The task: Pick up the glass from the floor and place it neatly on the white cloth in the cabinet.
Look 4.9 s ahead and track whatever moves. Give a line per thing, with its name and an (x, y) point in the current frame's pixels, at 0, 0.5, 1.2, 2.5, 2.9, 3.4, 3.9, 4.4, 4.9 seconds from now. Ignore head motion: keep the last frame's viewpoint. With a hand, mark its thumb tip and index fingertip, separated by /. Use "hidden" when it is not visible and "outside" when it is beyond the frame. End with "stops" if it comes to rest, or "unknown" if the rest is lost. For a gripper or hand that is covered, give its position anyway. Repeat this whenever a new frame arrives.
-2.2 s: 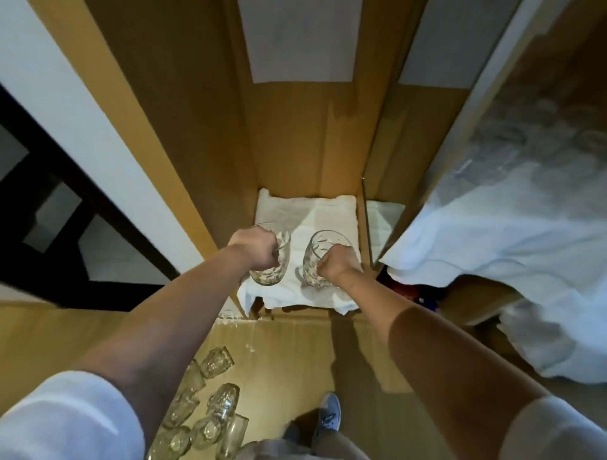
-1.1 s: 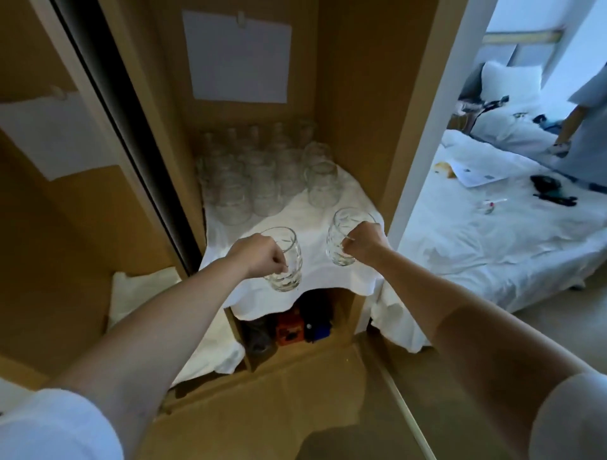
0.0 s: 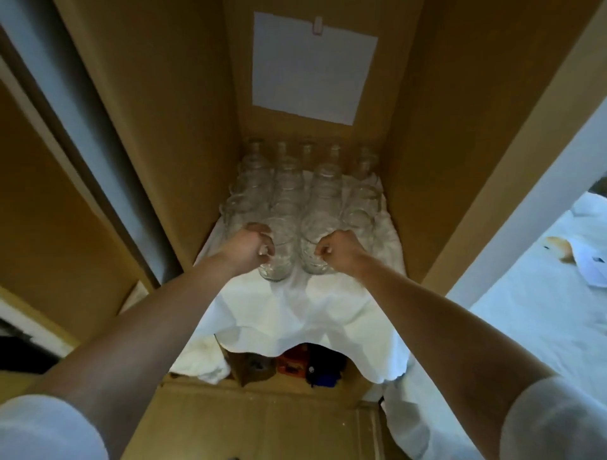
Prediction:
dimpled glass mug: (277, 249) (277, 246) (273, 244) (267, 259) (272, 254) (274, 251) (271, 257) stops
dimpled glass mug: (319, 243) (318, 242) (315, 243) (315, 244) (314, 243) (314, 243) (315, 235) (309, 186) (293, 193)
left hand: (270, 256)/(272, 253) (287, 263)/(238, 227) (288, 276)/(255, 241) (270, 267)/(289, 221) (287, 285)/(248, 243) (293, 283)/(258, 251) (276, 270)/(255, 224) (275, 258)/(257, 219) (283, 173)/(277, 181)
right hand: (327, 254)/(316, 255) (311, 250)/(318, 231) (303, 253)/(306, 212) (302, 251)/(307, 210) (300, 249)/(308, 209) (300, 249)/(308, 209) (295, 243)/(307, 201) (294, 198)/(318, 141) (289, 201)/(316, 162)

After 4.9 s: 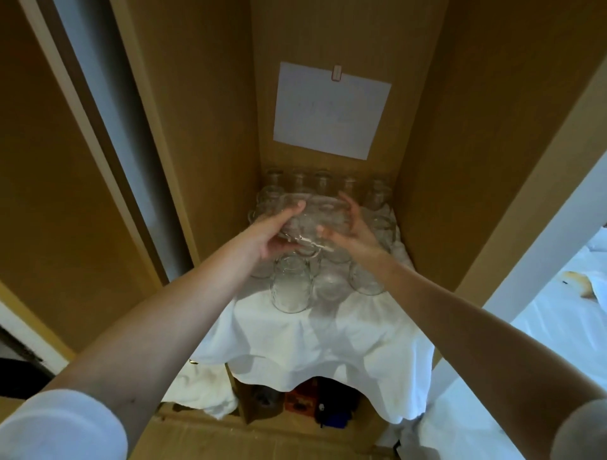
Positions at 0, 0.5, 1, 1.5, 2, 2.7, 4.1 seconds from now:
dimpled glass mug: (315, 222) (332, 214) (347, 251) (336, 274) (335, 269) (336, 271) hidden
left hand: (307, 203)/(299, 210) (341, 237)/(335, 168) (314, 244)/(307, 222) (313, 255)/(310, 230) (313, 256)/(309, 231) (320, 254)/(310, 226) outside
right hand: (312, 229)/(337, 193) (316, 243)/(347, 183) (329, 263)/(372, 223) (321, 281)/(358, 252) (317, 273)/(358, 251) (319, 285)/(364, 262) outside/(42, 429)

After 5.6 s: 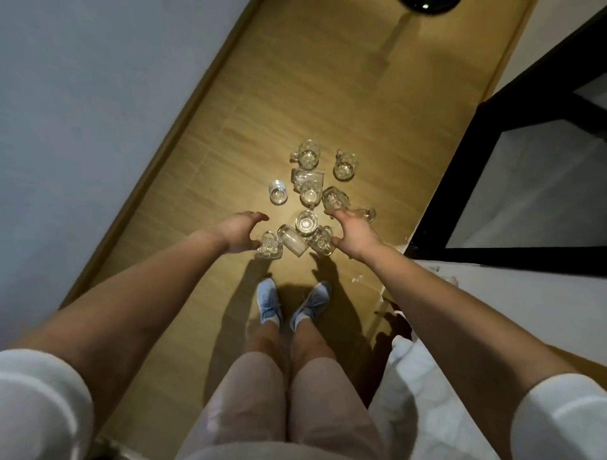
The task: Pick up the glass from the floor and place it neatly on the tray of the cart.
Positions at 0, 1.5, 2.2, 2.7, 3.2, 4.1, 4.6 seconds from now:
dimpled glass mug: (269, 246) (271, 248) (251, 227) (195, 190) outside outside outside
dimpled glass mug: (305, 224) (309, 222) (297, 199) (250, 129) (47, 158) outside outside
left hand: (261, 243)/(265, 214) (266, 249)/(265, 250) (254, 225)/(248, 229) (196, 188)/(185, 196) outside outside outside
right hand: (332, 236)/(326, 208) (302, 229)/(303, 232) (290, 211)/(289, 216) (244, 152)/(246, 159) (36, 187)/(56, 187) outside outside

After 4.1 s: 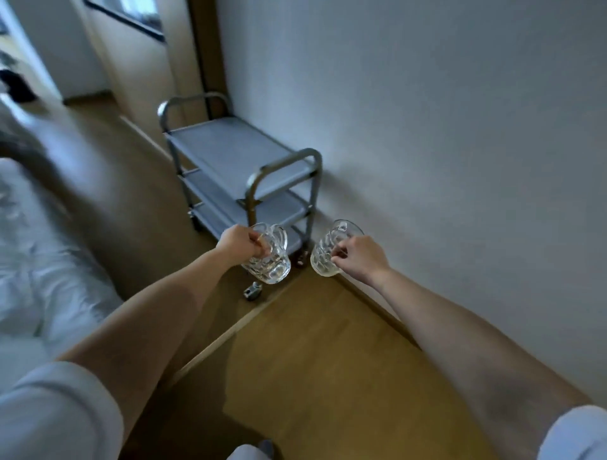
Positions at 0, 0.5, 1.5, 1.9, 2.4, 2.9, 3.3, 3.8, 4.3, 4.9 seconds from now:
dimpled glass mug: (267, 254) (155, 247) (169, 147) (167, 131) (201, 125) (218, 117) (224, 116) (225, 115) (228, 114) (230, 112)
dimpled glass mug: (335, 248) (209, 218) (200, 134) (204, 125) (226, 121) (232, 111) stops
left hand: (265, 254)/(264, 252) (147, 243)/(152, 239) (167, 138)/(167, 138) (166, 119)/(165, 122) (197, 117)/(196, 120) (214, 114)/(214, 116) (224, 111)/(224, 112) (215, 112)/(226, 113) (222, 110)/(222, 114) (225, 108)/(225, 112)
right hand: (331, 257)/(331, 257) (208, 222)/(209, 225) (200, 135)/(200, 141) (204, 130)/(203, 135) (225, 127)/(225, 131) (230, 117)/(230, 120) (232, 118)/(231, 120) (231, 114)/(231, 117) (230, 116)/(229, 120) (233, 114)/(235, 116)

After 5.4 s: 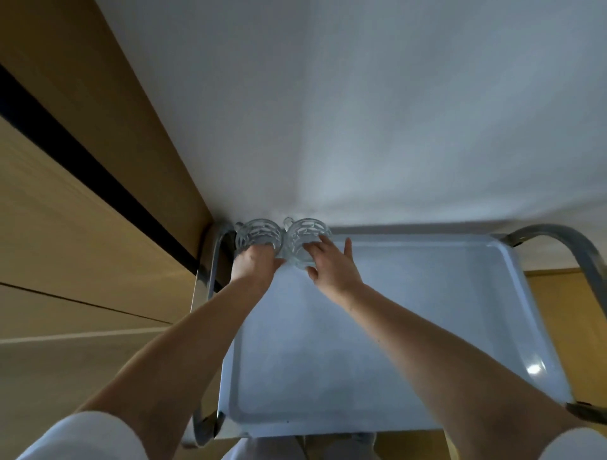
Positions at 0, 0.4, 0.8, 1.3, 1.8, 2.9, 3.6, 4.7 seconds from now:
left hand: (281, 255)/(270, 254) (295, 260)/(292, 238) (450, 312)/(450, 286) outside outside outside outside outside
right hand: (311, 264)/(306, 238) (352, 282)/(356, 240) (506, 332)/(519, 299) outside outside outside outside outside

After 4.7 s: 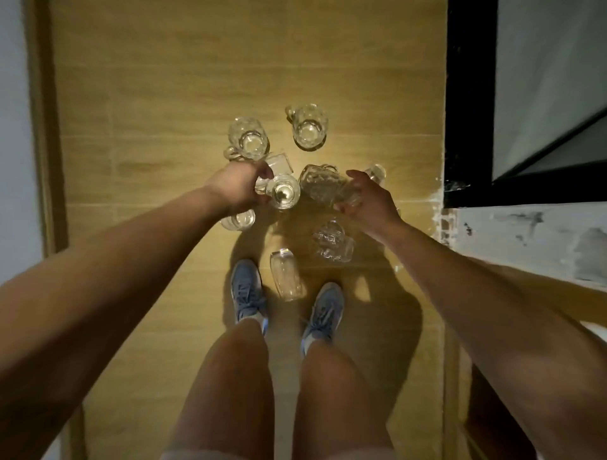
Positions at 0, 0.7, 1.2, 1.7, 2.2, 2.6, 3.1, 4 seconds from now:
dimpled glass mug: (283, 191) (281, 191) (278, 198) (217, 176) outside hidden hidden hidden
dimpled glass mug: (322, 183) (321, 182) (322, 189) (345, 157) (87, 124) hidden hidden hidden
left hand: (269, 199)/(269, 175) (292, 207)/(288, 203) (284, 210)/(286, 212) (218, 202)/(227, 203) unknown
right hand: (336, 206)/(347, 173) (320, 192)/(321, 190) (321, 201)/(324, 197) (333, 175)/(325, 190) unknown

